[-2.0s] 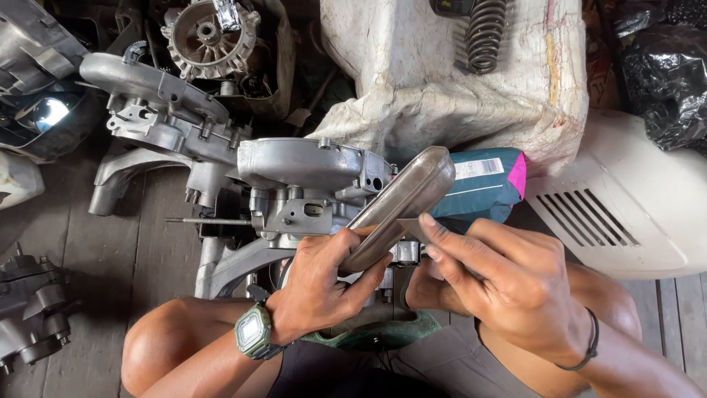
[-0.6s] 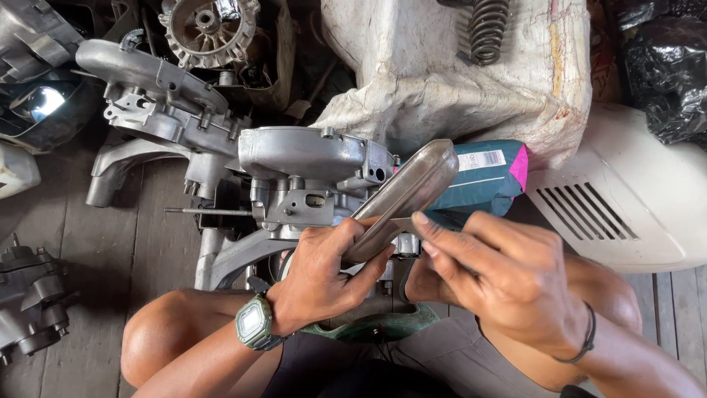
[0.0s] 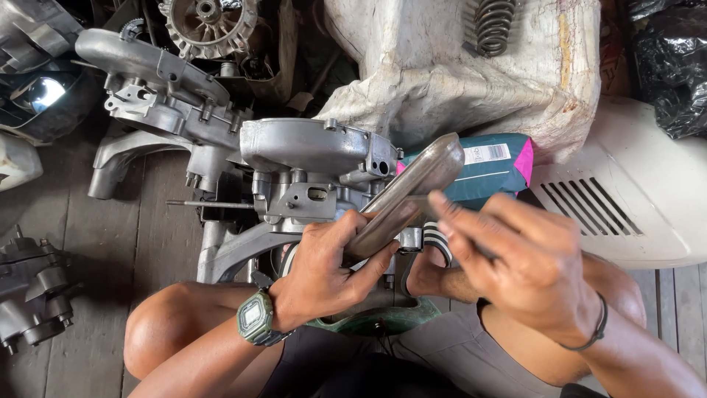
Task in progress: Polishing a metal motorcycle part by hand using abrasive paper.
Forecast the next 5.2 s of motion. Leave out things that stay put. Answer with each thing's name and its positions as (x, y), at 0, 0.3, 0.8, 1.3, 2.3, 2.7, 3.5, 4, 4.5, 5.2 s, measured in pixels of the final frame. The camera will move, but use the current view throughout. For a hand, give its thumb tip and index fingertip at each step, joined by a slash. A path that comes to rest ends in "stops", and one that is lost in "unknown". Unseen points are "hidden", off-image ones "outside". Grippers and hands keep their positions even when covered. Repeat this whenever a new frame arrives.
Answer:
stamped metal cover with holes: (407, 197) (405, 199) (406, 199) (406, 199) (413, 217) (411, 223) (414, 224) (414, 224) (413, 224) (413, 247)
dark abrasive strip: (426, 207) (426, 204) (421, 205) (424, 202) (487, 175) (460, 195) (460, 196) (466, 194) (464, 192) (475, 177)
left hand: (388, 248)/(368, 241) (390, 251)/(367, 246) (395, 252)/(367, 246) (393, 253)/(368, 245) (396, 259)/(378, 244) (396, 261)/(381, 243) (397, 262)/(381, 244) (398, 262)/(382, 243) (397, 261)/(379, 244) (400, 280)/(397, 252)
right hand: (447, 225)/(434, 198) (447, 224)/(435, 197) (448, 225)/(429, 196) (452, 223)/(434, 194) (477, 187)/(475, 170) (452, 206)/(448, 189) (452, 210)/(446, 193) (461, 202)/(456, 185) (462, 202)/(456, 185) (419, 243)/(427, 225)

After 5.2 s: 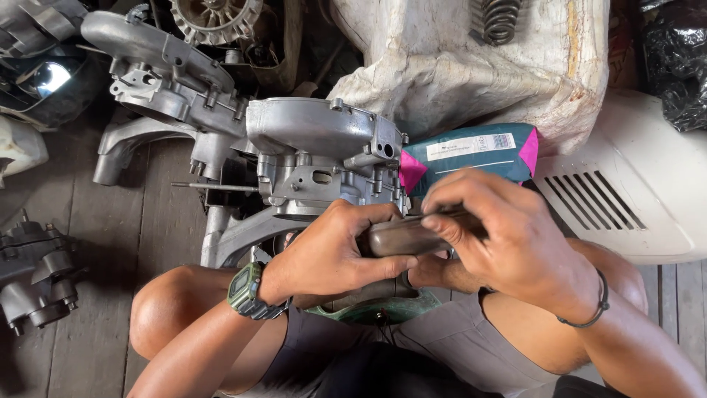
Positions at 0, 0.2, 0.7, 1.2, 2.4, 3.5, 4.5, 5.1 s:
stamped metal cover with holes: (420, 233) (420, 229) (413, 138) (400, 150) (414, 108) (409, 122) stops
dark abrasive strip: (483, 163) (487, 158) (497, 144) (493, 155) (519, 158) (485, 166) (450, 198) (470, 182)
left hand: (406, 266)/(403, 239) (403, 262)/(392, 240) (416, 262)/(395, 164) (380, 203)/(372, 159) (360, 151)/(383, 124) (363, 174)/(379, 141) (371, 186)/(368, 140) (369, 188)/(362, 144)
right hand: (425, 230)/(434, 211) (434, 223)/(436, 209) (486, 172)/(483, 152) (501, 177)/(508, 160) (516, 170)/(539, 152) (489, 173)/(495, 162) (452, 209)/(456, 203) (475, 192)/(476, 182)

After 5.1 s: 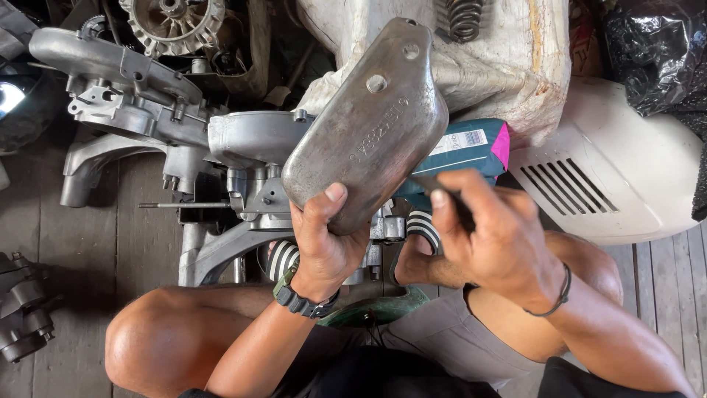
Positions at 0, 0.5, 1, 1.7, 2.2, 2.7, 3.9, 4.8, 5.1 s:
dark abrasive strip: (433, 186) (427, 191) (425, 193) (438, 187) (431, 195) (420, 203) (426, 192) (422, 206) (414, 215)
right hand: (438, 195)/(439, 185) (427, 202)/(429, 192) (429, 204)/(431, 189) (439, 204)/(441, 194) (435, 212)/(434, 195) (424, 219)/(427, 201) (433, 204)/(434, 192) (431, 218)/(433, 202) (421, 226)/(419, 209)

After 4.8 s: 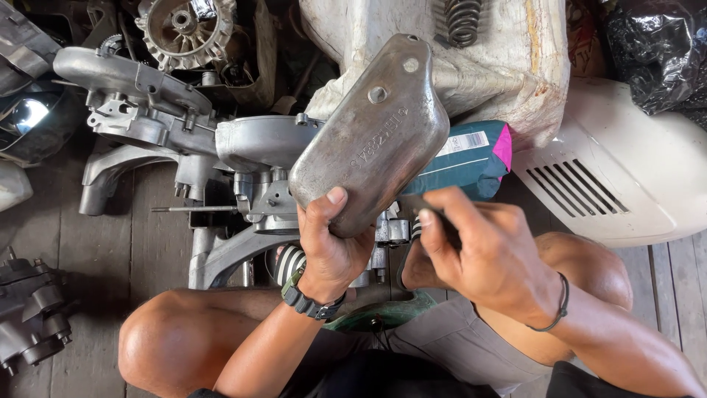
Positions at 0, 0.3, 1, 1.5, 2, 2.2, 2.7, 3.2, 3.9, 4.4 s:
stamped metal cover with holes: (371, 137) (372, 138) (368, 136) (373, 136) (373, 132) (373, 131) (379, 138) (384, 143) (384, 143) (396, 148)
dark abrasive strip: (419, 205) (411, 214) (431, 190) (422, 203) (409, 216) (399, 227) (406, 214) (417, 204) (447, 171) (447, 185)
left hand: (333, 199)/(330, 157) (332, 197)/(332, 157) (333, 201)/(333, 156) (333, 201)/(335, 155) (335, 197)/(333, 153) (334, 196)/(336, 153) (325, 183)/(354, 161) (326, 183)/(357, 159) (335, 196)/(359, 159) (349, 205)/(344, 167)
right hand: (428, 216)/(429, 200) (419, 224)/(416, 208) (439, 200)/(436, 187) (428, 209)/(430, 200) (412, 225)/(413, 214) (404, 235)/(401, 224) (412, 223)/(412, 210) (422, 210)/(425, 205) (452, 181)/(461, 171) (444, 189)/(454, 189)

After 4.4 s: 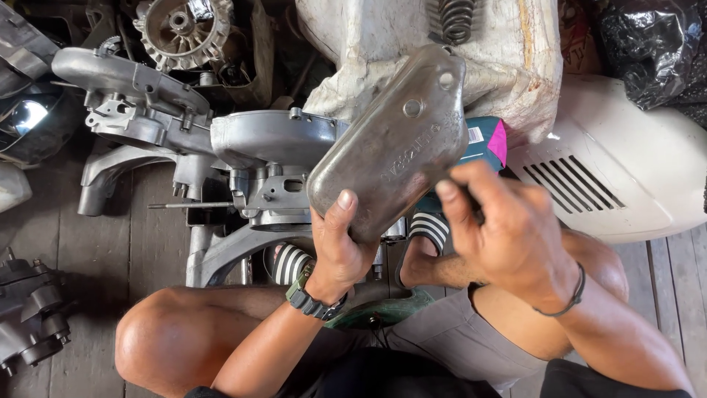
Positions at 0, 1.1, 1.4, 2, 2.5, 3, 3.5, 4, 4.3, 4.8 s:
stamped metal cover with holes: (393, 146) (396, 140) (397, 139) (397, 143) (395, 144) (396, 143) (398, 144) (409, 130) (419, 126) (405, 135)
dark abrasive strip: (444, 181) (433, 184) (425, 196) (406, 214) (430, 191) (441, 176) (437, 185) (490, 150) (498, 151) (445, 179)
left hand: (347, 203)/(342, 165) (343, 208)/(343, 171) (348, 208)/(341, 175) (350, 202)/(351, 167) (350, 205)/(348, 162) (346, 194)/(352, 157) (347, 192)/(351, 158) (354, 177)/(365, 145) (361, 178)/(371, 144) (342, 187)/(359, 156)
right hand: (441, 185)/(451, 185) (434, 193)/(444, 198) (426, 207)/(433, 206) (416, 224)/(418, 219) (430, 200)/(438, 199) (446, 182)/(457, 184) (441, 192)/(450, 196) (494, 165)/(502, 144) (483, 172)/(527, 131) (445, 192)/(453, 177)

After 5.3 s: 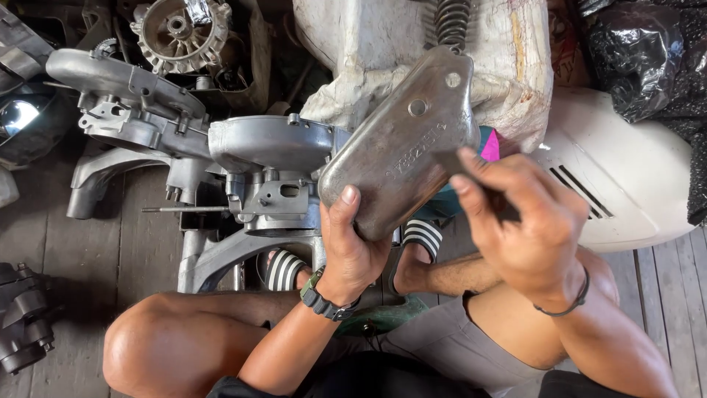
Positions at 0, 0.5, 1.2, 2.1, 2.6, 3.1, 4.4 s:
stamped metal cover with holes: (402, 144) (405, 142) (405, 142) (408, 143) (416, 148) (412, 148) (411, 145)
dark abrasive strip: (453, 164) (422, 192) (451, 160) (451, 164) (425, 181) (405, 200) (432, 178)
left hand: (349, 197)/(355, 164) (346, 188)/(372, 167) (344, 188)/(372, 167) (332, 198)/(356, 163) (332, 195)/(367, 164) (343, 198)/(372, 175) (343, 203)/(349, 216)
right hand: (452, 178)/(468, 161) (431, 205)/(435, 187) (450, 175)/(468, 156) (454, 180)/(467, 162) (433, 201)/(435, 179) (422, 216)/(418, 196) (437, 195)/(445, 183)

